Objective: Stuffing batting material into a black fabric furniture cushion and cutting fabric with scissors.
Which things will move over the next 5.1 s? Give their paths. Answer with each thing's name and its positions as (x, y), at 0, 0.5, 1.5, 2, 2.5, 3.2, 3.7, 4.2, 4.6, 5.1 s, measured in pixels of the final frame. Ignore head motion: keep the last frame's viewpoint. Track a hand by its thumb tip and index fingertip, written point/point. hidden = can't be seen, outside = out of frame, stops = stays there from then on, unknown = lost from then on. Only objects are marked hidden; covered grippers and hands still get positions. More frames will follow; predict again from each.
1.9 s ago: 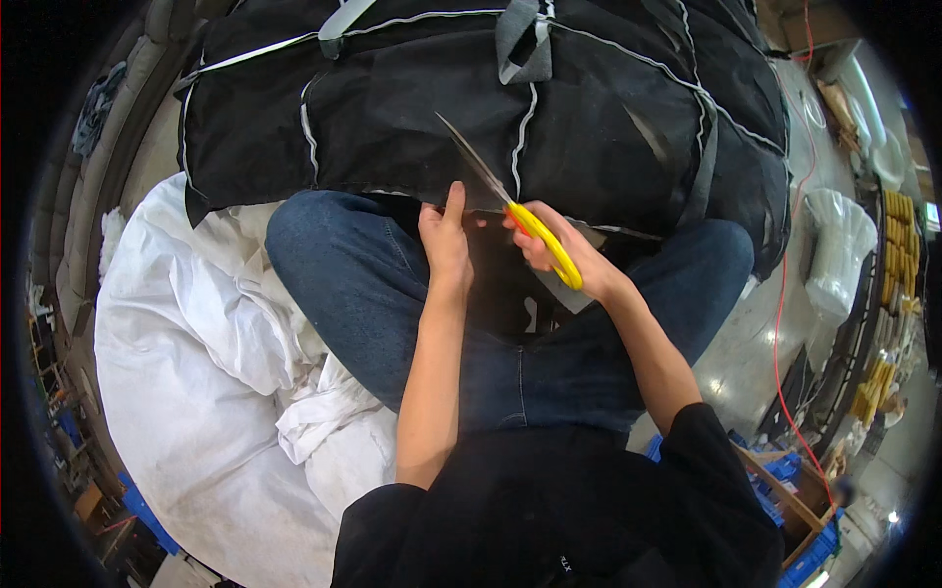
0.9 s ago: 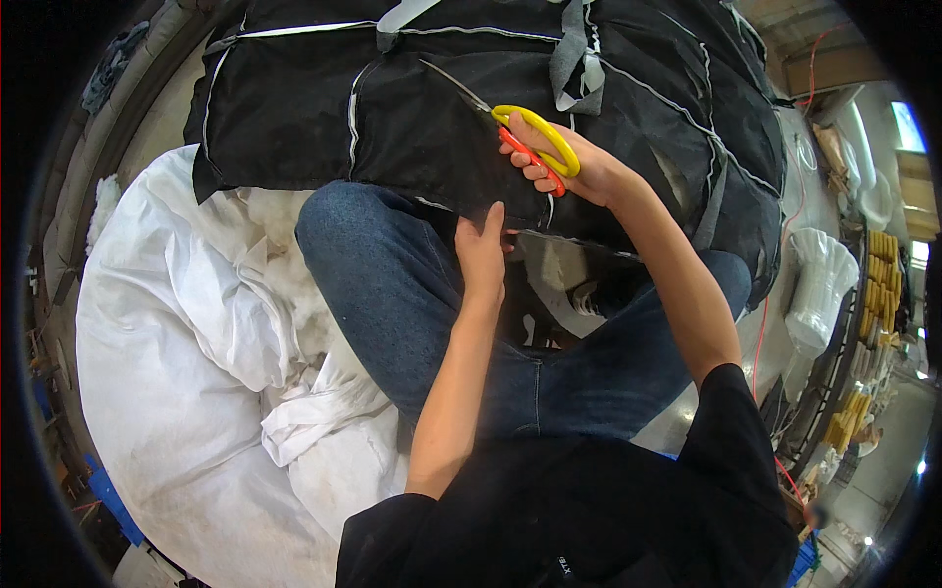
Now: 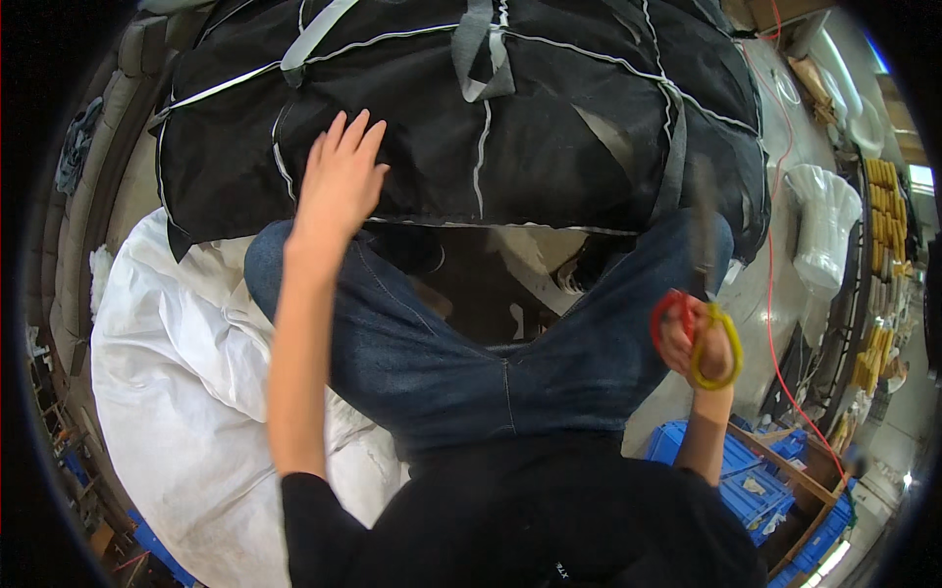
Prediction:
yellow and red handled scissors: (698, 306) (658, 308) (411, 155) (428, 162) (407, 159) (653, 393) hidden hidden hidden hidden
small white batting tuft: hidden hidden outside outside outside outside outside (395, 24) (345, 114) hidden
left hand: (378, 159)/(379, 127) (367, 196)/(377, 180) (371, 191)/(386, 177) (368, 187)/(384, 174) (370, 190)/(380, 179) (408, 175)/(403, 170) (461, 35)/(474, 2) (392, 27)/(404, 11) (363, 145)/(380, 105) (381, 131)/(395, 113)
right hand: (704, 319)/(672, 313) (686, 339)/(641, 305) (408, 155)/(422, 190) (427, 155)/(430, 197) (395, 172)/(423, 193) (654, 388)/(645, 394) (590, 396)/(587, 402) (589, 368)/(587, 363) (712, 275)/(710, 267) (632, 196)/(636, 158)

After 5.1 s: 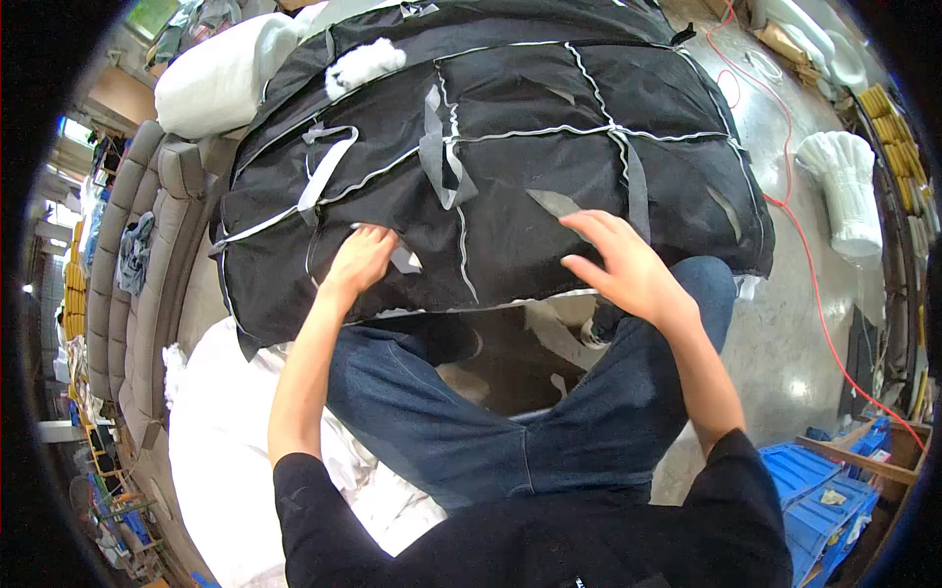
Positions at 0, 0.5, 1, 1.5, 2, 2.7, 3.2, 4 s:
left hand: (384, 253)/(392, 235) (424, 227)/(427, 206) (419, 212)/(420, 193) (417, 188)/(416, 170) (435, 199)/(434, 176) (437, 215)/(435, 185) (441, 216)/(440, 185) (436, 227)/(437, 205)
right hand: (575, 260)/(572, 223) (532, 140)/(538, 115) (437, 95)/(466, 59) (457, 102)/(474, 71) (549, 276)/(503, 241) (579, 255)/(570, 248) (477, 224)/(452, 174) (461, 242)/(464, 236)

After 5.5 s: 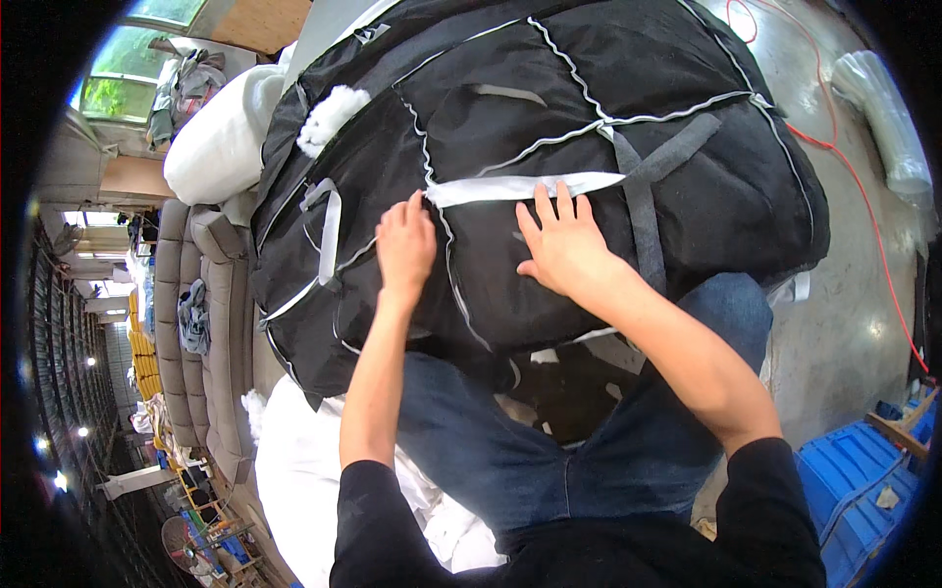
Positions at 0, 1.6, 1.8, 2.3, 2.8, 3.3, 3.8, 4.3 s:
elongated white batting tuft: (331, 118) (407, 330) (399, 330) (399, 297) (359, 303) (340, 300) hidden hidden
grey-white fabric strap: (523, 187) (506, 220) stops
left hand: (426, 218)/(418, 196) (407, 350)/(408, 327) (395, 353)/(395, 327) (402, 311)/(394, 278) (428, 284)/(406, 256) (384, 294)/(380, 267) (428, 312)/(423, 276) (433, 290)/(422, 258)
right hand: (526, 266)/(526, 204) (522, 265)/(522, 211) (523, 259)/(522, 207) (518, 262)/(515, 209) (523, 265)/(521, 212) (509, 260)/(505, 207) (533, 257)/(529, 204) (527, 259)/(522, 208)

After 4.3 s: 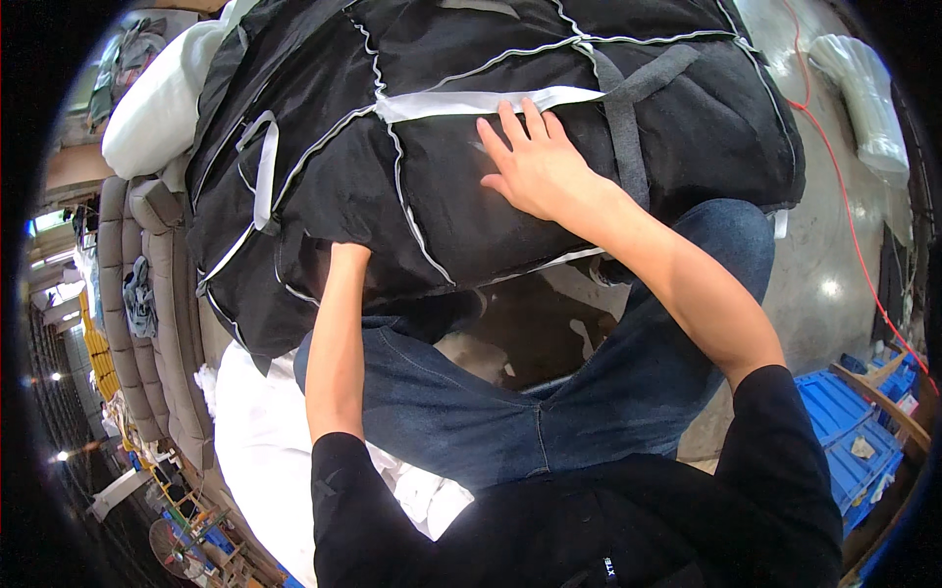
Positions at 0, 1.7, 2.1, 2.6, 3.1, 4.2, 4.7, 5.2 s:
large white batting clump: hidden hidden hidden hidden hidden (244, 416) (396, 146) (429, 161)
left hand: (382, 221)/(369, 186) (343, 202)/(328, 176) (396, 344)/(390, 317) (425, 466)/(417, 462) (419, 412)/(390, 415) (264, 373)/(269, 346) (379, 179)/(369, 139) (453, 260)/(426, 187)
right hand: (489, 178)/(486, 121) (494, 199)/(482, 143) (497, 176)/(485, 127) (509, 157)/(491, 114) (520, 128)/(508, 91) (454, 212)/(435, 183) (510, 105)/(443, 161) (463, 206)/(458, 188)

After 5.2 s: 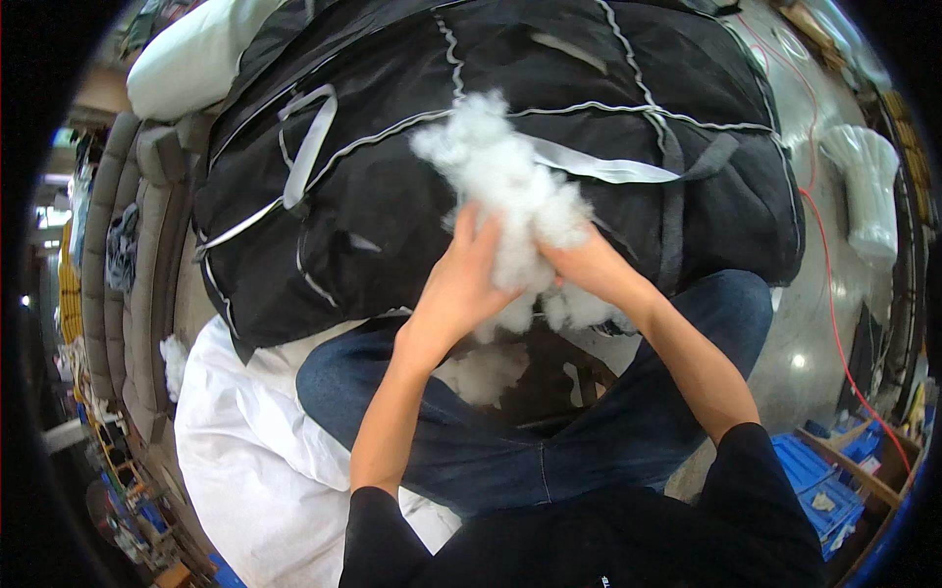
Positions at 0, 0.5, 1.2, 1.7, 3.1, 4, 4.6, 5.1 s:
large white batting clump: (503, 184) (342, 110) (452, 149) (452, 149) (452, 149) (452, 149) (452, 149) (438, 188)
white batting handful: hidden (699, 146) (456, 345) (387, 259) (414, 273) (444, 287) hidden hidden
left hand: (510, 285)/(503, 209) (401, 143)/(353, 95) (402, 304)/(451, 272) (375, 227)/(368, 210) (418, 251)/(416, 261) (446, 291)/(424, 293) (325, 192)/(283, 180) (455, 225)/(447, 210)
right hand: (533, 236)/(524, 217) (700, 123)/(691, 125) (473, 328)/(445, 298) (500, 300)/(477, 258) (540, 274)/(530, 248) (560, 263)/(553, 220) (562, 265)/(555, 222) (543, 201)/(556, 147)

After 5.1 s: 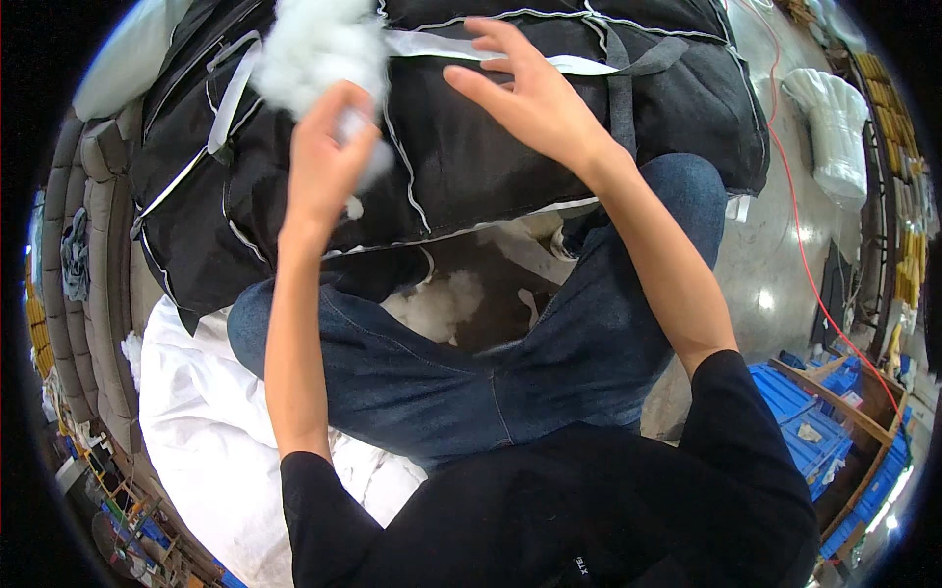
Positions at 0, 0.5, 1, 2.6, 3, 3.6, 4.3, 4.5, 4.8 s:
large white batting clump: (324, 59) (398, 68) (461, 47) (617, 11) stops
white batting handful: hidden hidden (301, 119) (345, 204) hidden hidden hidden hidden hidden
wispy white batting tuft: hidden hidden hidden (484, 49) (543, 60) (505, 56) (492, 64) (475, 76) (472, 84)
left hand: (366, 127)/(356, 113) (437, 145)/(441, 69) (285, 125)/(280, 76) (319, 134)/(299, 121) (333, 146)/(308, 128) (326, 130)/(302, 104) (306, 150)/(283, 122) (315, 140)/(284, 123) unknown
right hand: (456, 82)/(471, 35) (436, 111)/(409, 86) (586, 16)/(564, 6) (500, 50)/(494, 27) (536, 59)/(529, 38) (527, 67)/(514, 42) (509, 74)/(490, 52) (506, 82)/(486, 60) (503, 92)/(483, 70)

